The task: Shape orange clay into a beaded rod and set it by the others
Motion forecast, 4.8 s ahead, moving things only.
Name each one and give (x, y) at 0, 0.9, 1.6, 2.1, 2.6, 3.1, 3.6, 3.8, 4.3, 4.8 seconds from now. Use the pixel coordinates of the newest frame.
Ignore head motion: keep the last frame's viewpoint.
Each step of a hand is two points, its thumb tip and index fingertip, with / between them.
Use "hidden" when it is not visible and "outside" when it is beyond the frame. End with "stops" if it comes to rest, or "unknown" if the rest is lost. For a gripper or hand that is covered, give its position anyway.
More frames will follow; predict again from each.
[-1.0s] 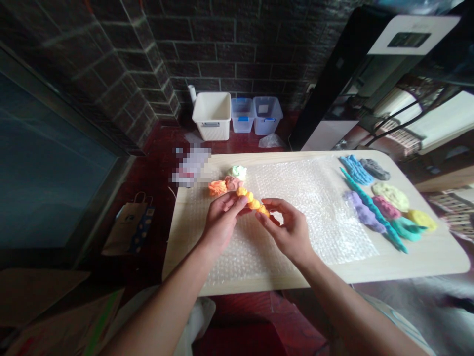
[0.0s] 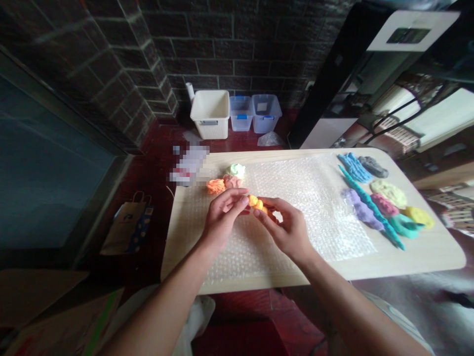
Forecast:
yellow-orange beaded clay rod: (258, 205) (266, 212) (272, 201) (276, 198) (304, 201) (318, 198) (454, 191) (427, 176) (389, 187) (388, 193)
left hand: (249, 199)/(250, 194) (243, 193)/(246, 189) (269, 216)/(268, 215) (255, 203)/(259, 208) (244, 199)/(251, 203) (247, 202)/(249, 205) (250, 205)/(248, 206) stops
right hand: (256, 212)/(255, 202) (266, 202)/(261, 198) (279, 192)/(269, 191) (278, 195)/(280, 191) (307, 198)/(301, 191) (319, 195)/(313, 192) (438, 183)/(433, 178) (417, 184)/(421, 176) (389, 191)/(388, 182) (393, 190)/(389, 184)

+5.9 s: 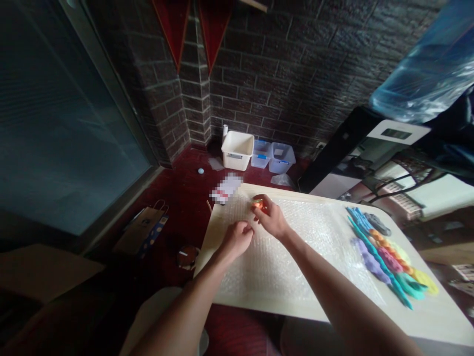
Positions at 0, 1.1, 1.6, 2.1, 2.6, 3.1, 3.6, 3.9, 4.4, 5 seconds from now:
bright red-orange clay lump: (258, 205) hidden (276, 239) (268, 240) (277, 232) (288, 232) hidden hidden hidden (266, 235)
left hand: (251, 232)/(253, 237) (285, 224)/(297, 228) (286, 219)/(279, 234) (277, 225)/(273, 239) (281, 228)/(283, 224) (291, 233)/(292, 234) (268, 224)/(277, 234) (272, 226)/(281, 237) (271, 227)/(277, 235) (267, 221)/(272, 228)
right hand: (252, 209)/(251, 205) (287, 228)/(279, 237) (301, 235)/(296, 218) (291, 236)/(279, 224) (283, 232)/(281, 217) (284, 229)/(283, 219) (290, 221)/(300, 246) (284, 222)/(291, 249) (282, 220)/(285, 245) (272, 243)/(266, 221)

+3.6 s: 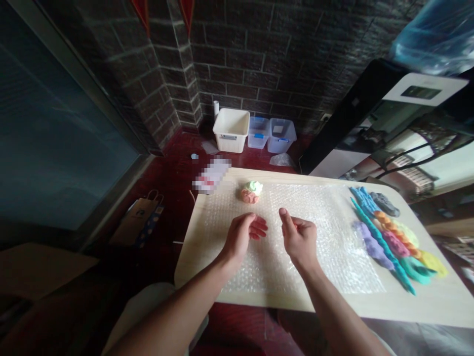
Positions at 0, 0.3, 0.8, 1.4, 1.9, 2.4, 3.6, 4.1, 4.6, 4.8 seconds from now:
bright red-orange clay lump: hidden hidden hidden (252, 227) (258, 235) (260, 230) (278, 230) (273, 228) (250, 227) (251, 231)
left hand: (255, 214)/(265, 224) (260, 216)/(271, 228) (259, 217)/(266, 225) (253, 211)/(259, 218) (259, 222)/(257, 235) (260, 213)/(262, 226) (255, 212)/(263, 215) (256, 212)/(263, 216) (252, 213)/(256, 220) (257, 219)/(253, 234)
right hand: (280, 209)/(291, 238) (272, 212)/(281, 241) (270, 209)/(274, 237) (255, 238)/(250, 212) (271, 225)/(258, 218) (257, 228)/(257, 209) (271, 213)/(281, 233) (274, 209)/(265, 230) (268, 235)/(255, 216) (277, 225)/(262, 220)

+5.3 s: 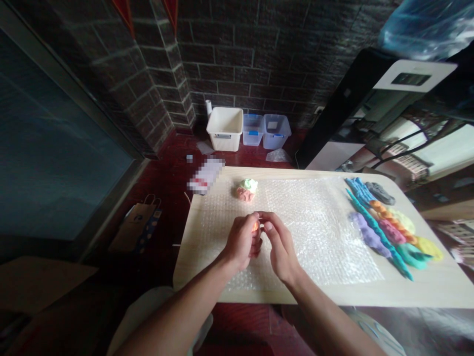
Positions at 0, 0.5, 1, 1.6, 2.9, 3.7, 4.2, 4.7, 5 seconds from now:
bright red-orange clay lump: (255, 227) (260, 230) (257, 228) (247, 226) (280, 232) hidden hidden hidden hidden
left hand: (260, 213)/(250, 234) (254, 208)/(264, 223) (249, 210)/(250, 232) (244, 204)/(252, 214) (273, 235)/(286, 230) (261, 219)/(263, 219) (239, 217)/(257, 229) (266, 207)/(264, 225) (272, 221)/(270, 251)
right hand: (267, 222)/(254, 218) (254, 226)/(252, 217) (254, 229)/(248, 215) (247, 255)/(236, 228) (281, 210)/(264, 221) (268, 206)/(281, 234) (239, 239)/(236, 242) (269, 255)/(262, 217) (296, 231)/(274, 233)

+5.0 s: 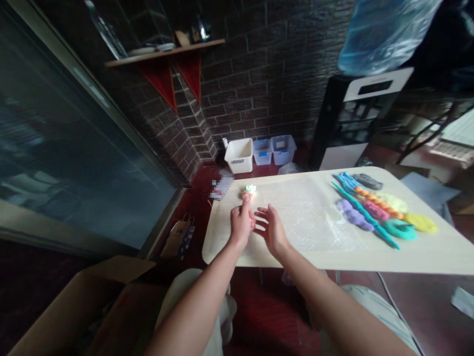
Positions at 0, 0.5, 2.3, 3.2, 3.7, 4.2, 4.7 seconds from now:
left hand: (249, 196)/(253, 217) (282, 227)/(275, 209) (248, 199)/(252, 214) (241, 205)/(240, 215) (249, 209)/(248, 211) (232, 202)/(241, 215) (228, 209)/(248, 218)
right hand: (269, 204)/(259, 210) (284, 195)/(280, 210) (252, 219)/(250, 215) unknown

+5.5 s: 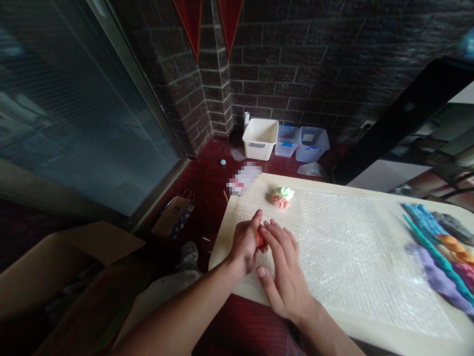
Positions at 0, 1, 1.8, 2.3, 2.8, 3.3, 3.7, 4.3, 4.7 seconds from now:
bright red-orange clay lump: (260, 238) hidden (260, 242) (273, 244) (286, 246) (299, 248) (283, 245) (257, 239) (256, 239)
left hand: (263, 209)/(261, 229) (320, 294)/(309, 240) (257, 217)/(271, 230) (273, 210)/(262, 242) (302, 258)/(303, 249) (283, 237)/(288, 226) (262, 219)/(276, 234) (266, 207)/(258, 233) (266, 209)/(258, 232)
right hand: (258, 266)/(259, 229) (298, 223)/(287, 229) (254, 251)/(252, 236) (294, 231)/(282, 226) (294, 224)/(271, 237) (297, 214)/(302, 244) (265, 239)/(261, 239) (282, 241)/(278, 224) (282, 240)/(275, 227)

